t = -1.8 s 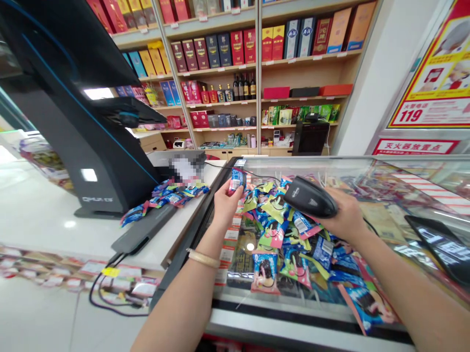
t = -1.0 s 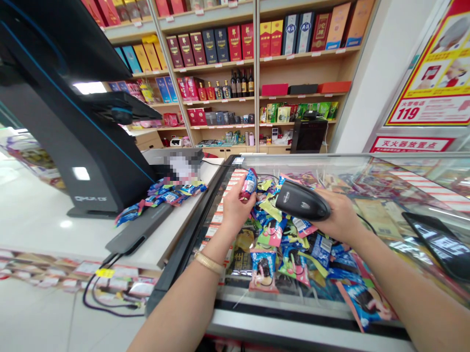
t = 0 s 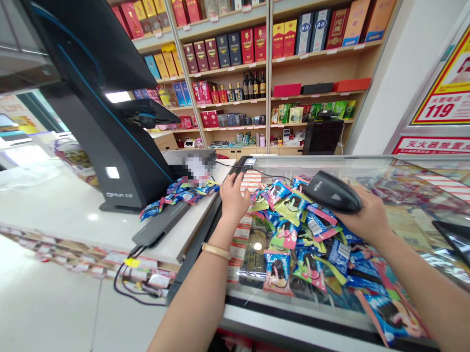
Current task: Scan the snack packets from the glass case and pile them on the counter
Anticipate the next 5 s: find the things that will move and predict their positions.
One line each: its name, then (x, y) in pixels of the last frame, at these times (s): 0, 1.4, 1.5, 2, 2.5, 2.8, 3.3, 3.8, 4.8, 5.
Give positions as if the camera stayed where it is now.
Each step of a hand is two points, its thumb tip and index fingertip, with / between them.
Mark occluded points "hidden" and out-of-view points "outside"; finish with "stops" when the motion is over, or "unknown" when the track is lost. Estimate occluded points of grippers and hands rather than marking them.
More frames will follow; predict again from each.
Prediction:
black handheld barcode scanner: (333, 194) (332, 197) (333, 197) (323, 201) (336, 191) (337, 188) (339, 190) (336, 194) (324, 205) (319, 208)
blue and green snack packet: hidden (238, 178) (245, 178) (264, 183) (266, 184) hidden hidden hidden hidden hidden
left hand: (245, 190)/(242, 175) (231, 176)/(241, 174) (238, 176)/(248, 176) (258, 178)/(265, 181) (263, 180)/(263, 174) (287, 186)/(286, 178) (242, 182)/(238, 169) (215, 188)/(217, 188) (267, 196)/(259, 177) (266, 196)/(260, 177)
right hand: (327, 203)/(329, 198) (328, 205)/(328, 201) (328, 205)/(329, 201) (321, 210)/(321, 201) (329, 201)/(332, 194) (333, 199)/(338, 194) (334, 199)/(343, 200) (332, 203)/(335, 194) (325, 213)/(322, 206) (325, 214)/(320, 211)

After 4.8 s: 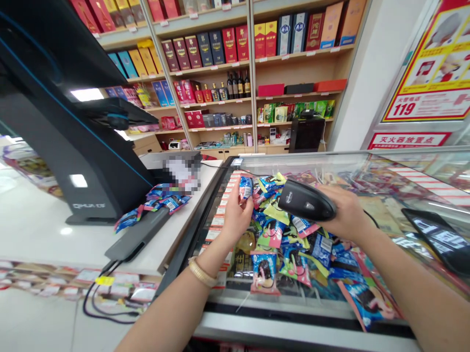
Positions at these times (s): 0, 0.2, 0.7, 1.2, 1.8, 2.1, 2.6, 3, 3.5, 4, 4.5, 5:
black handheld barcode scanner: (306, 202) (302, 205) (308, 197) (307, 193) (320, 188) (318, 188) (317, 188) (314, 192) (296, 209) (296, 211) (300, 209) (309, 195)
blue and pink snack packet: hidden hidden hidden hidden hidden (174, 193) (224, 190) (238, 190) (244, 189) (246, 182) (249, 183) (261, 203)
left hand: (253, 196)/(244, 177) (252, 197)/(245, 178) (250, 200)/(247, 177) (269, 212)/(263, 190) (192, 202)/(186, 191) (186, 205)/(185, 198) (215, 184)/(213, 176) (232, 190)/(238, 182) (237, 190)/(243, 183) (236, 186)/(248, 180) (243, 186)/(248, 179) (268, 220)/(262, 190)
right hand: (308, 210)/(304, 203) (308, 211)/(303, 208) (306, 207)/(306, 200) (304, 201)/(311, 199) (315, 197)/(322, 196) (313, 198)/(319, 198) (309, 200)/(317, 193) (305, 204)/(311, 194) (304, 216)/(296, 207) (301, 219)/(296, 209) (304, 217)/(299, 207) (305, 204)/(310, 202)

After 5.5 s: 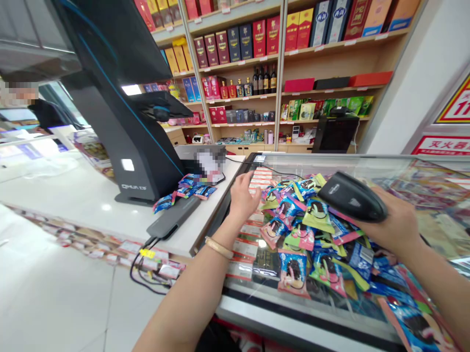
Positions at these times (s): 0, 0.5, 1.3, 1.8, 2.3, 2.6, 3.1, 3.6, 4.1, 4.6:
black handheld barcode scanner: (352, 198) (350, 200) (346, 202) (338, 210) (343, 204) (350, 189) (354, 192) (351, 193) (351, 196) (353, 197)
blue and pink snack packet: hidden (203, 182) (256, 180) (276, 182) (279, 184) (300, 195) hidden hidden hidden hidden
blue and green snack packet: hidden hidden hidden hidden hidden hidden hidden hidden (212, 180) (239, 172)
left hand: (257, 188)/(254, 173) (218, 194)/(212, 190) (257, 188)/(251, 175) (271, 193)/(274, 183) (279, 196)/(276, 181) (297, 210)/(296, 186) (268, 189)/(268, 172) (211, 181)/(207, 169) (207, 179)/(208, 182) (240, 175)/(243, 170)
right hand: (344, 209)/(350, 197) (343, 209)/(348, 201) (345, 211)/(346, 208) (344, 217)/(333, 208) (344, 213)/(341, 206) (345, 201)/(351, 197) (347, 202)/(354, 198) (345, 205)/(350, 194) (342, 211)/(349, 192) (343, 208)/(350, 199)

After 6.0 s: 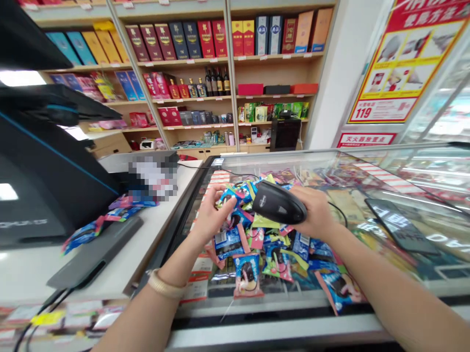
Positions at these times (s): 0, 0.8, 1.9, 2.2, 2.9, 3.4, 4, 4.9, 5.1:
black handheld barcode scanner: (278, 203) (284, 193) (286, 200) (286, 200) (287, 200) (286, 204) (283, 208) (289, 197) (288, 195)
blue and pink snack packet: hidden hidden hidden hidden (194, 180) (223, 186) (220, 186) (230, 192) (229, 193)
left hand: (239, 199)/(230, 191) (175, 197)/(159, 190) (160, 208)/(151, 201) (162, 210)/(151, 203) (194, 190)/(188, 173) (226, 197)/(215, 188) (223, 194)/(217, 187) (230, 197)/(229, 188) (227, 196)/(227, 187)
right hand: (284, 212)/(281, 205) (282, 203)/(284, 195) (286, 206)/(287, 203) (285, 206)/(287, 204) (287, 207)/(287, 204) (287, 211)/(283, 204) (286, 213)/(281, 206) (287, 206)/(286, 198) (286, 203)/(287, 199)

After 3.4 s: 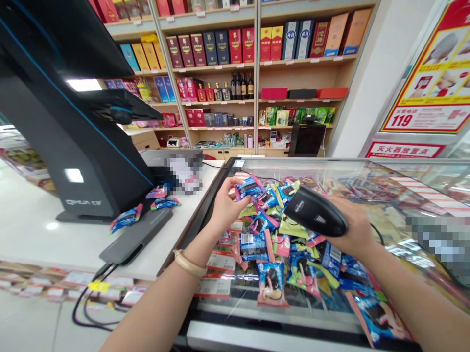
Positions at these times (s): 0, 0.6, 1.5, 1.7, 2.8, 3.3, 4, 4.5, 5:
blue and pink snack packet: (165, 203) (165, 203) (165, 203) (165, 203) hidden (200, 183) (235, 181) (243, 187) (245, 188)
left hand: (251, 197)/(241, 187) (249, 194)/(244, 187) (255, 198)/(254, 189) (250, 197)/(250, 188) (177, 201)/(178, 200) (202, 182)/(202, 184) (236, 184)/(234, 173) (247, 197)/(242, 180) (247, 199)/(239, 188)

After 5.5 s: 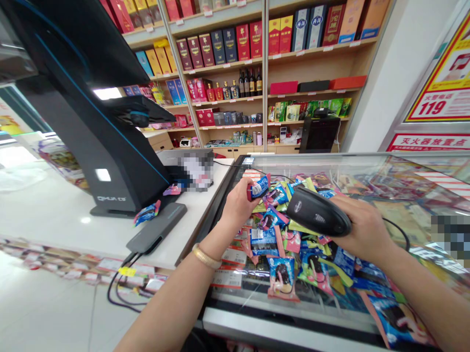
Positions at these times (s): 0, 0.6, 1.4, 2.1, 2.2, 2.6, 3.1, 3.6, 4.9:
black handheld barcode scanner: (318, 212) (319, 212) (327, 202) (324, 202) (325, 202) (327, 201) (320, 211) (317, 212) (324, 207)
blue and pink snack packet: (147, 212) (147, 212) (147, 212) (151, 210) (157, 201) (226, 174) (255, 189) (258, 190) hidden
left hand: (255, 199)/(254, 187) (260, 199)/(252, 187) (217, 190)/(208, 182) (149, 219)/(154, 207) (156, 210)/(156, 198) (230, 181)/(223, 169) (254, 200)/(251, 187) (257, 200)/(254, 188) (186, 193)/(179, 183)
right hand: (324, 222)/(317, 214) (325, 221)/(317, 212) (326, 212)/(331, 206) (327, 211)/(327, 201) (328, 211)/(327, 200) (327, 210)/(327, 206) (327, 220)/(320, 214) (325, 221)/(321, 219) (331, 213)/(326, 203)

